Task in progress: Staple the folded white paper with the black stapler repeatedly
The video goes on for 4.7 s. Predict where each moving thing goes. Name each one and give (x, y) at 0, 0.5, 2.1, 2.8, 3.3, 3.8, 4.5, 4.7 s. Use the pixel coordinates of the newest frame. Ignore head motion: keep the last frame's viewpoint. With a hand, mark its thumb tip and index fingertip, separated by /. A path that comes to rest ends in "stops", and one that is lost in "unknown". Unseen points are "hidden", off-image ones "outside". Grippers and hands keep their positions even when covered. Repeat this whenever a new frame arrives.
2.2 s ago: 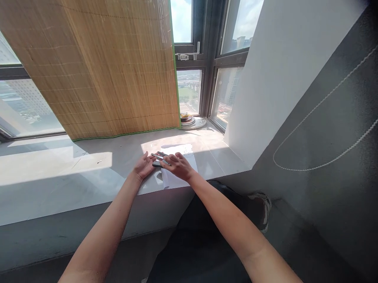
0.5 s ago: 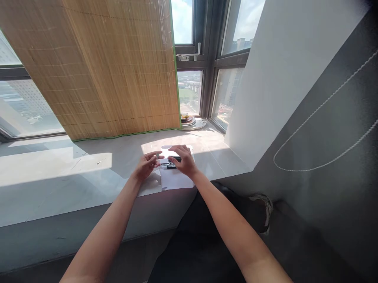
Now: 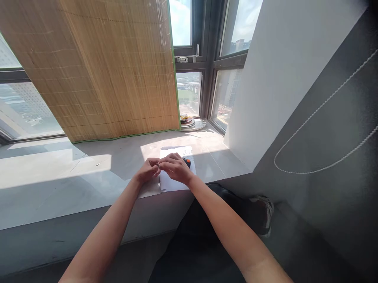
black stapler: (184, 163) (184, 163) (184, 163) (184, 163) (175, 163) (177, 163) stops
left hand: (156, 167)/(160, 169) (147, 153)/(149, 159) (151, 157)/(153, 156) unknown
right hand: (160, 166)/(158, 169) (202, 153)/(199, 154) (190, 149)/(186, 148) (174, 156)/(175, 155) (173, 166)/(172, 160) stops

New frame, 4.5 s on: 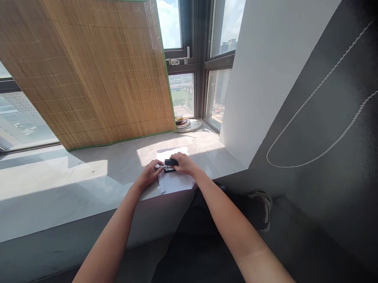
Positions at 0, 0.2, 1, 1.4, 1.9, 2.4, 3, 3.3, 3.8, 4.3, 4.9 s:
black stapler: (172, 165) (172, 165) (175, 161) (175, 161) (172, 165) (169, 164) (176, 158) (203, 157) (198, 157) stops
folded white paper: (175, 173) (175, 173) (175, 173) (175, 173) (175, 173) (175, 173) (175, 173) (176, 171) (178, 170) (175, 169) (173, 166)
left hand: (163, 168)/(163, 166) (163, 168)/(163, 167) (161, 167)/(162, 165) (162, 166)/(162, 164) (165, 169)/(163, 165) (163, 166)/(160, 164) (161, 166)/(163, 163) (162, 167)/(163, 164) (172, 167)/(173, 164) (183, 171)/(194, 163) (186, 171)/(195, 164)
right hand: (172, 166)/(170, 164) (172, 167)/(170, 164) (176, 163)/(173, 160) (175, 162)/(172, 158) (170, 167)/(167, 164) (167, 166)/(166, 165) (176, 160)/(170, 153) (202, 157)/(196, 152) (196, 158)/(190, 151) (198, 155)/(191, 151) (197, 155)/(190, 151)

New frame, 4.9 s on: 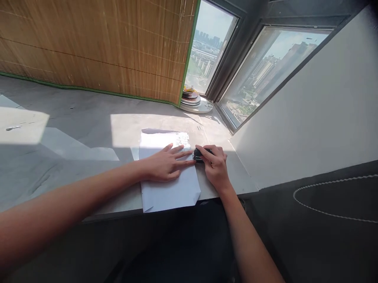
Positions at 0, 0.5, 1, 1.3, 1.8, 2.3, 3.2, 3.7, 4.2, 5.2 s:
black stapler: (201, 155) (200, 155) (199, 156) (201, 156) (212, 152) (170, 153) (108, 155) (108, 155) (108, 155) (165, 160)
folded white paper: (169, 171) (169, 171) (169, 171) (169, 171) (169, 171) (169, 171) (199, 170) (112, 170) (105, 174) (161, 168)
left hand: (180, 172)/(196, 166) (179, 171)/(196, 164) (180, 171)/(196, 163) (179, 171)/(196, 162) (181, 171)/(194, 159) (126, 96)/(122, 120) (108, 87)/(102, 112) (7, 67)/(32, 93) (11, 70)/(33, 95) (146, 141)/(149, 142)
right hand: (203, 154)/(194, 146) (203, 155)/(194, 147) (202, 156)/(189, 149) (203, 155)/(194, 147) (215, 157)/(212, 140) (172, 157)/(165, 140) (192, 135)/(191, 126) (118, 130)/(123, 120) (96, 141)/(91, 144) (157, 151)/(163, 148)

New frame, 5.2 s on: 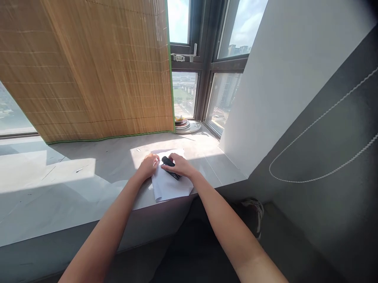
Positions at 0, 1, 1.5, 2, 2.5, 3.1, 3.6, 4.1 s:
black stapler: (170, 167) (162, 181) (162, 179) (162, 178) (162, 178) (162, 179) (164, 176) (173, 165)
left hand: (157, 161)/(159, 162) (166, 161)/(166, 162) (172, 162)/(173, 164) (174, 161)/(174, 163) (172, 158)/(172, 159) (172, 158)/(172, 158) (170, 153)/(171, 152) unknown
right hand: (165, 165)/(169, 162) (164, 186)/(160, 178) (165, 186)/(162, 180) (166, 186)/(163, 182) (166, 187)/(162, 183) (166, 187)/(162, 183) (169, 182)/(165, 178) (178, 167)/(171, 162)

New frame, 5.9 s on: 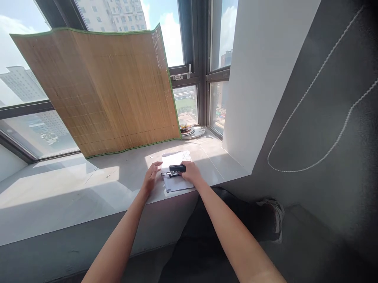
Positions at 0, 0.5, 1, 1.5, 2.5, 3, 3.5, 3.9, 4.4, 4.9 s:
black stapler: (177, 171) (165, 170) (172, 166) (176, 171) stops
right hand: (180, 173)/(179, 168) (169, 171)/(165, 171) (175, 168)/(172, 165) (173, 171)/(175, 165) (203, 156)/(198, 155) (199, 152)/(195, 145) (198, 155)/(194, 154) (198, 156)/(194, 155) (178, 161)/(175, 159) (177, 173)/(174, 169)

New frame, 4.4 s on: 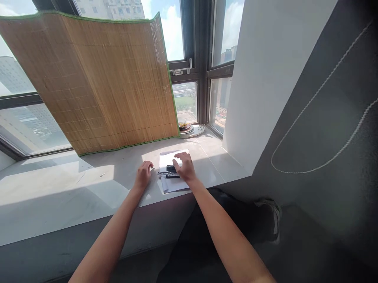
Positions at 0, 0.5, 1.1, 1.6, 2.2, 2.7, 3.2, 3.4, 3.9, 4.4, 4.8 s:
black stapler: (174, 171) (174, 171) (172, 172) (172, 172) (172, 172) (178, 167) (167, 176) (168, 175) (198, 158) stops
left hand: (150, 166)/(153, 168) (155, 166)/(154, 165) (164, 172)/(163, 169) (165, 174)/(163, 172) (165, 174)/(164, 173) (164, 173)/(165, 174) (166, 178)/(162, 171) (166, 177)/(162, 171) (165, 175)/(167, 173) (165, 175)/(167, 173) (188, 175)/(191, 168)
right hand: (177, 160)/(174, 158) (176, 174)/(172, 169) (174, 174)/(171, 169) (174, 174)/(170, 169) (174, 174)/(170, 170) (179, 168)/(173, 162) (171, 174)/(160, 173) (171, 173)/(161, 171) (200, 159)/(193, 153) stops

